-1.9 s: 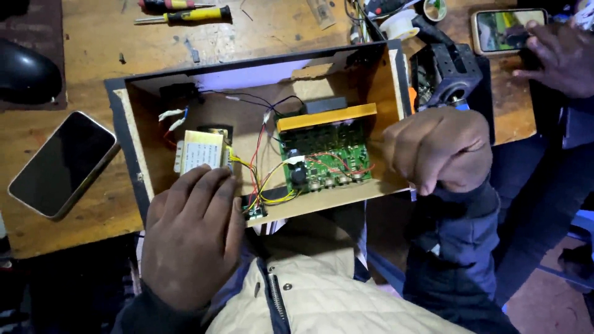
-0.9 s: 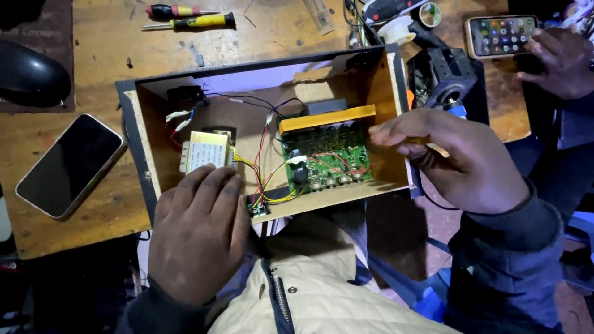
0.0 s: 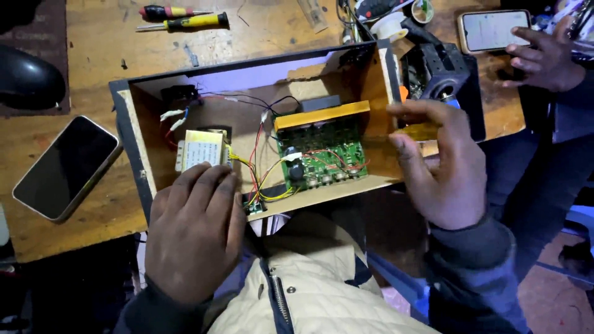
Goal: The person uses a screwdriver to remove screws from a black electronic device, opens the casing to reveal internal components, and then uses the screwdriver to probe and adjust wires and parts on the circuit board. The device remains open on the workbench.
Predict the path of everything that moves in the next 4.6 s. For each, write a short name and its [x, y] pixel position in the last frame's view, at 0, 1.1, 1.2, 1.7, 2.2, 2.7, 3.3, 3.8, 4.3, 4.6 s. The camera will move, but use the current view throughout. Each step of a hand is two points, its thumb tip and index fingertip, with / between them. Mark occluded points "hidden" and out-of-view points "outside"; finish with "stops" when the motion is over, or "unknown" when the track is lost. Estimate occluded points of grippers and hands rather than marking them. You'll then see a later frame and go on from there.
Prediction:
screwdriver with translucent amber handle: [413, 134] [412, 118] [412, 124] [415, 120] [404, 124] [409, 122] [414, 119] [414, 120] [415, 115] [413, 122]
left hand: [240, 198]/[236, 174] [239, 200]/[236, 176] [241, 201]/[236, 177] [242, 201]/[236, 176] [241, 199]/[237, 177] [242, 202]/[236, 177] [200, 223]/[212, 202] [184, 203]/[163, 157] [170, 210]/[180, 172] [163, 211]/[175, 172]
right hand: [397, 132]/[400, 111] [403, 118]/[413, 105] [398, 123]/[397, 107] [396, 125]/[404, 91] [386, 121]/[396, 103] [396, 119]/[404, 101] [398, 116]/[408, 96] [397, 115]/[408, 94] [398, 111]/[410, 90] [399, 118]/[408, 98]

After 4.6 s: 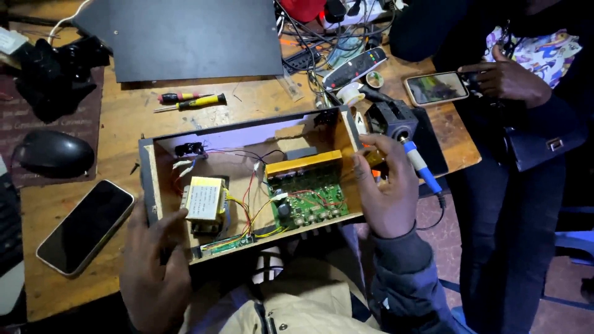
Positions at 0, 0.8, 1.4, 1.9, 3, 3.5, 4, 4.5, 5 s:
open black wooden amplifier case: [256, 181] [254, 182] [259, 179] [258, 178] [263, 175] stops
screwdriver with translucent amber handle: [369, 158] [371, 162] [370, 163] [363, 167] [323, 173] [319, 169] stops
left hand: [172, 250]/[183, 215] [175, 236]/[180, 216] [176, 233]/[182, 217] [176, 234]/[183, 217] [173, 230]/[182, 213] [174, 234]/[185, 211] stops
right hand: [358, 156]/[363, 141] [359, 157]/[366, 142] [364, 157]/[362, 148] [354, 166]/[356, 159] [331, 165]/[341, 153] [328, 163]/[335, 152] [325, 169]/[332, 162] [325, 174]/[330, 168] [325, 175]/[330, 169]

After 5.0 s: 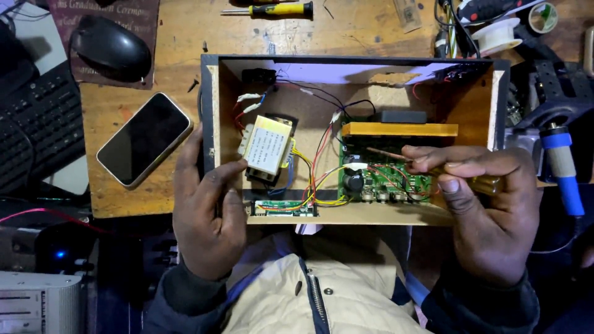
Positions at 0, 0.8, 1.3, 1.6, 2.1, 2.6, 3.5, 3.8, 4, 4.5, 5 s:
open black wooden amplifier case: [351, 140] [350, 137] [352, 139] [354, 143] [356, 148] [356, 146] [345, 153] [343, 158] [343, 159] [343, 159] [346, 155]
screwdriver with translucent amber handle: [436, 170] [472, 191] [467, 193] [471, 197] [466, 201] [466, 203] [481, 214] [473, 202] [509, 201] [510, 201] [476, 207]
left hand: [227, 191]/[243, 166] [225, 187]/[243, 165] [224, 188]/[242, 167] [229, 189]/[242, 167] [229, 191]/[243, 166] [231, 192]/[239, 184] [229, 190]/[242, 163] [230, 190]/[244, 168] [231, 190]/[243, 170] stops
right hand: [450, 178]/[461, 171] [501, 181]/[514, 168] [503, 183]/[514, 168] [508, 186]/[515, 170] [503, 182]/[511, 167] [501, 186]/[509, 170] [508, 197]/[508, 186] [545, 201]/[555, 184] [530, 207]/[586, 202] [495, 192]/[541, 199] [512, 197]/[527, 175]

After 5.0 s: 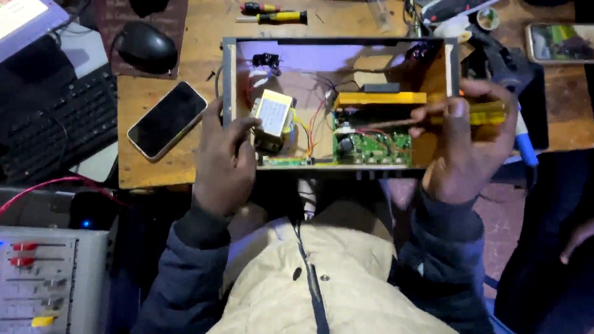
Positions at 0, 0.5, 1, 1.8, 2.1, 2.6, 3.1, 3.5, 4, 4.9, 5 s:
screwdriver with translucent amber handle: [436, 119] [449, 114] [447, 119] [457, 102] [482, 149] [468, 190] [451, 157] [440, 157] [436, 165] stops
left hand: [241, 143]/[259, 125] [244, 137]/[261, 119] [289, 167]/[292, 148] [297, 165]/[297, 149] [283, 168]/[280, 141] [280, 173]/[270, 163] [280, 173]/[267, 175] [281, 172]/[264, 178] [278, 178]/[277, 165] [275, 174]/[272, 162] [276, 174]/[272, 161]
right hand: [457, 101]/[468, 89] [470, 92]/[469, 87] [461, 101]/[464, 93] [498, 81]/[496, 72] [538, 165]/[530, 144] [519, 210]/[509, 189] [434, 140]/[422, 138] [416, 156]/[405, 152] [405, 178]/[396, 162] [402, 169]/[394, 154] [402, 171]/[393, 156]

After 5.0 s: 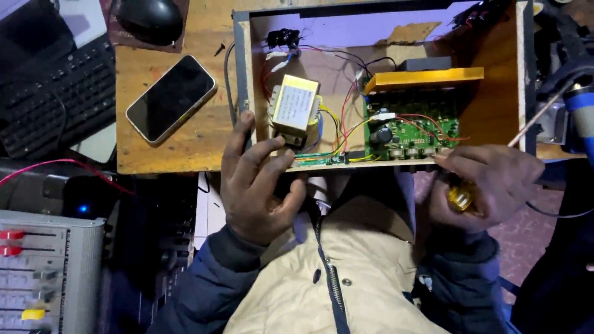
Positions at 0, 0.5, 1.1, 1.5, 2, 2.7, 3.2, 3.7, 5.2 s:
open black wooden amplifier case: [382, 88] [383, 90] [381, 99] [383, 96] [374, 94] [373, 98] stops
screwdriver with translucent amber handle: [492, 167] [494, 165] [494, 169] [491, 172] [559, 182] outside outside [585, 107] [569, 106]
left hand: [295, 173]/[291, 157] [294, 174]/[292, 158] [305, 179]/[292, 149] [304, 42]/[296, 14] [289, 28]/[304, 19] [308, 25]/[300, 22] [290, 30]/[299, 18] [291, 32]/[297, 16] [289, 29]/[291, 19]
right hand: [444, 176]/[436, 157] [446, 175]/[439, 159] [444, 177]/[436, 167] [445, 182]/[441, 166] [528, 179]/[513, 150] outside outside outside [547, 85]/outside

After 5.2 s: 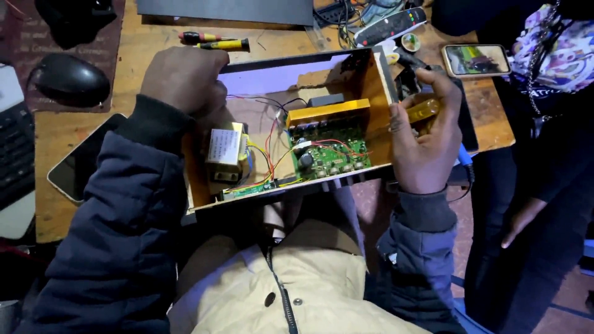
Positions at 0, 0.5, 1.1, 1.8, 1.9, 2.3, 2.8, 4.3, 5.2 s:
screwdriver with translucent amber handle: [413, 115] [411, 114] [405, 101] [409, 99] [408, 100] [401, 104] [414, 108] [406, 127] [404, 131]
left hand: [210, 81]/[212, 74] [214, 88]/[219, 75] [214, 81]/[216, 72] [214, 82]/[212, 76] [215, 82]/[214, 75] [212, 83]/[214, 76] [213, 83]/[216, 72] [224, 88]/[218, 83] [226, 92]/[224, 76]
right hand: [398, 103]/[422, 76] [390, 102]/[407, 79] [395, 104]/[406, 78] [395, 103]/[395, 73] [394, 105]/[394, 75] [391, 105]/[391, 83] [391, 94]/[413, 87] [388, 122]/[402, 116] [385, 132]/[393, 108]

